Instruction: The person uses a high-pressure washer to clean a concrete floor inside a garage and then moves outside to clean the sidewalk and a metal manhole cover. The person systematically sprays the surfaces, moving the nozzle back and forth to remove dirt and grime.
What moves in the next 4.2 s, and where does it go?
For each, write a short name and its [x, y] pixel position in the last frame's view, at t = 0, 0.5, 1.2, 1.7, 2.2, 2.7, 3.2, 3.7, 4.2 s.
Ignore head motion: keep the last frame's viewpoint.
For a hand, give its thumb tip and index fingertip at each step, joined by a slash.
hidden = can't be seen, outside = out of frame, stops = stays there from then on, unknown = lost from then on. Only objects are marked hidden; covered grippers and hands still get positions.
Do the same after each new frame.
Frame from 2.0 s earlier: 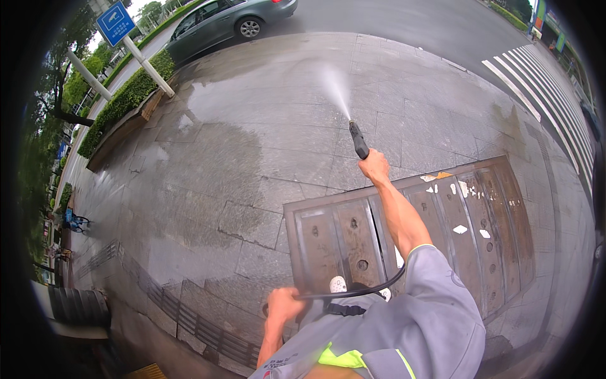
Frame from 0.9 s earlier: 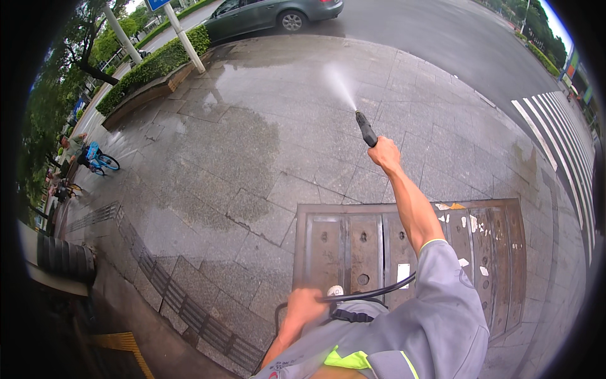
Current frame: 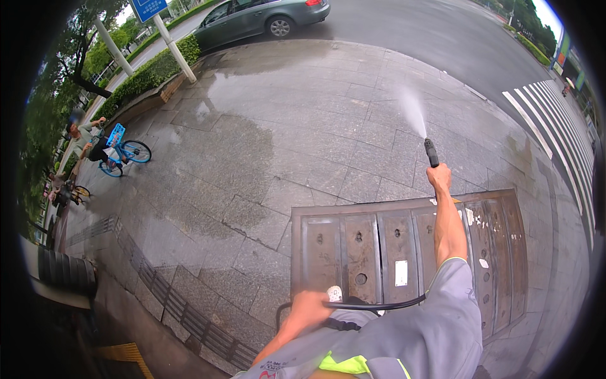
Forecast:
black pressure washer spray gun: [432, 153] [484, 222] [443, 374] outside outside outside hidden hidden hidden
black pressure washer hose: [348, 306] [357, 341] outside outside outside outside outside outside outside
left hand: [336, 306]/[327, 305] [340, 343]/[341, 336] outside outside outside outside outside outside outside
right hand: [432, 169]/[436, 169] [483, 233]/[484, 233] [448, 367]/[445, 367] outside outside outside outside outside outside

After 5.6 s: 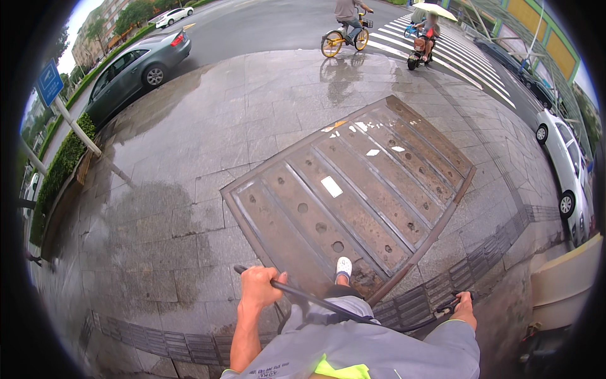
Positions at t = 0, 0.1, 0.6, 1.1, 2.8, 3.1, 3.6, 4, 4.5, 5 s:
black pressure washer spray gun: [453, 303] [452, 303] [454, 303] [457, 291] [502, 255] [531, 256] [534, 289] [520, 294] [522, 301] [499, 315]
black pressure washer hose: [303, 295] [304, 296] [306, 299] [306, 300] [373, 312] [410, 306] [487, 300] [498, 300] [497, 301] [480, 308]
left hand: [285, 276]/[273, 283] [285, 276]/[274, 284] [290, 280]/[277, 289] [289, 283]/[277, 291] [360, 286]/[347, 289] [405, 288]/[395, 288] [483, 287]/[478, 285] [494, 287]/[491, 285] [493, 288]/[490, 284] [477, 294]/[474, 291]
right hand: [457, 293]/[457, 295] [458, 294]/[458, 296] [460, 292]/[460, 295] [462, 282]/[460, 282] [498, 260]/[498, 261] [528, 265]/[527, 267] [530, 296]/[530, 297] [517, 303]/[516, 304] [519, 311]/[519, 312] [495, 326]/[495, 324]

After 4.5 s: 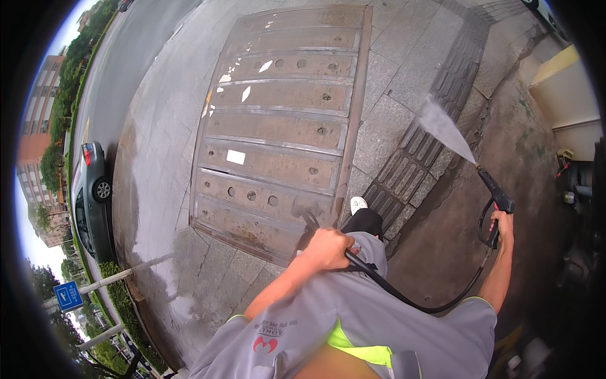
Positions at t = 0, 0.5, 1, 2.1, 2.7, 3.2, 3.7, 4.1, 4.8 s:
black pressure washer spray gun: [497, 196] [444, 239] [446, 217] [381, 39] [316, 36] [295, 43] [351, 20] outside outside
black pressure washer hose: [369, 272] [333, 289] [295, 296] [315, 163] [248, 163] [224, 184] [266, 163] [362, 95] [412, 66]
left hand: [353, 254]/[345, 250] [323, 270]/[317, 266] [282, 279]/[276, 277] [295, 161]/[289, 163] [231, 160]/[222, 173] [212, 180]/[205, 190] [249, 158]/[246, 161] [343, 93]/[338, 96] [400, 62]/[389, 69]
right hand: [494, 217]/[494, 217] [440, 260]/[441, 255] [441, 237]/[442, 237] [388, 53]/[388, 52] [321, 49]/[322, 49] [300, 56]/[302, 57] [356, 37]/[358, 37] [410, 4]/[411, 5] [444, 1]/[444, 1]

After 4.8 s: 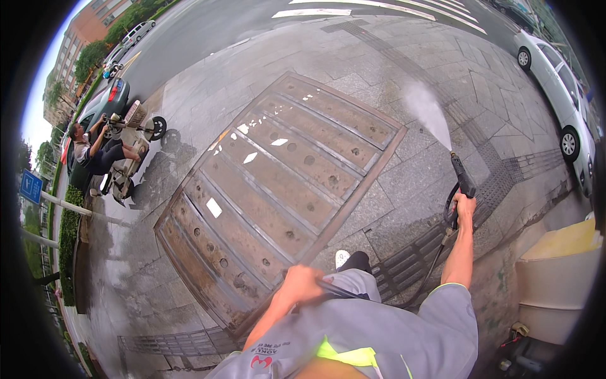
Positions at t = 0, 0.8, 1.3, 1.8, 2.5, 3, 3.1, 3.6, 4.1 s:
black pressure washer spray gun: [463, 180] [440, 210] [463, 219] [440, 274] [452, 250] [459, 216] [459, 226] [445, 166] [432, 146]
black pressure washer hose: [339, 291] [327, 321] [323, 325] [309, 326] [319, 331] [332, 336] [326, 336] [355, 309] [366, 287]
left hand: [329, 283]/[317, 282] [314, 311]/[305, 308] [310, 316]/[302, 313] [294, 312]/[283, 313] [302, 323]/[294, 321] [315, 326]/[305, 327] [307, 325]/[297, 325] [338, 300]/[328, 302] [351, 280]/[340, 283]
right hand: [455, 197]/[456, 196] [441, 232]/[442, 229] [462, 236]/[462, 238] [439, 269]/[438, 271] [452, 247]/[450, 249] [460, 222]/[460, 224] [451, 227]/[451, 228] [448, 180]/[451, 181] [438, 163]/[442, 161]

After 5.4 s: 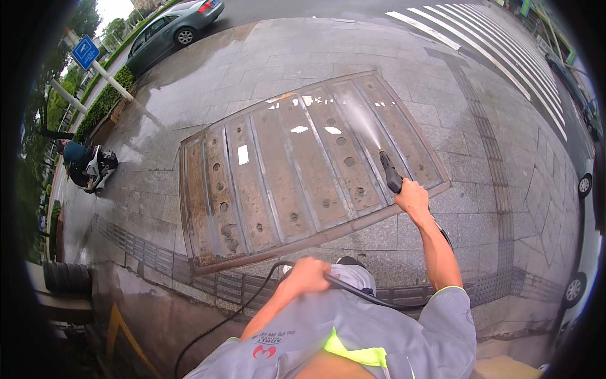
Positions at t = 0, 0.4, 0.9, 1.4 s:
black pressure washer spray gun: [391, 173] [332, 176] [307, 157] [310, 116]
black pressure washer hose: [350, 289] [311, 287] [262, 271] [253, 215]
left hand: [336, 278]/[323, 276] [299, 273]/[287, 271] [249, 259]/[244, 258] [245, 207]/[237, 210]
right hand: [404, 192]/[407, 188] [348, 198]/[350, 188] [318, 175]/[323, 170] [315, 129]/[321, 126]

